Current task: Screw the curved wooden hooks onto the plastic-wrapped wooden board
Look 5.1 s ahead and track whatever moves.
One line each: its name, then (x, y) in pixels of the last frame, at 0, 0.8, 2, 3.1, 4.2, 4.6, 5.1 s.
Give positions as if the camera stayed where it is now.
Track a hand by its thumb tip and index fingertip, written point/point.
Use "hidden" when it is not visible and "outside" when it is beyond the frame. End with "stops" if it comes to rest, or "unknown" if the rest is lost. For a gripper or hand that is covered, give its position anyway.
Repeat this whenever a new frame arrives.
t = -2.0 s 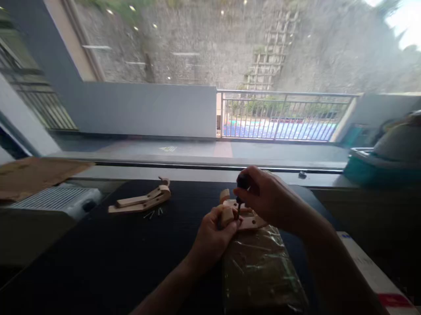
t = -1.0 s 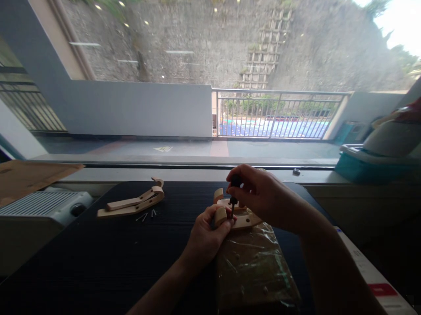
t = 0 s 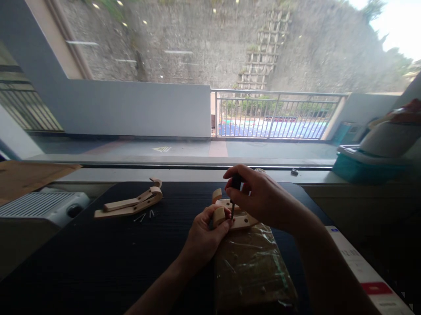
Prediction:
black-handled screwdriver: (234, 197) (238, 202) (220, 241) (231, 238) (224, 238) (228, 234) (229, 230)
left hand: (233, 221)/(230, 219) (232, 222)/(231, 217) (225, 268)/(227, 252) (227, 261)/(224, 247) (228, 260)/(226, 243) (228, 259)/(225, 244) (229, 263)/(226, 244)
right hand: (228, 191)/(225, 183) (245, 200)/(241, 200) (214, 238)/(217, 222) (230, 237)/(229, 222) (219, 238)/(221, 221) (217, 222)/(233, 224) (222, 226)/(228, 222)

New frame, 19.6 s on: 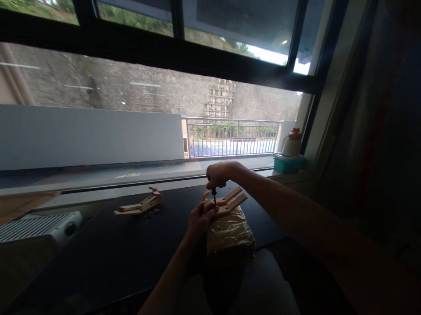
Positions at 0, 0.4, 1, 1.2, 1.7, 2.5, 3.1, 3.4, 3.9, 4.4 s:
right hand: (209, 189)/(214, 188) (208, 188)/(214, 188) (213, 189)/(217, 188) (212, 189)/(219, 188) (210, 187)/(213, 185) (210, 190)/(215, 187) (213, 191)/(218, 187) (216, 189)/(217, 188) stops

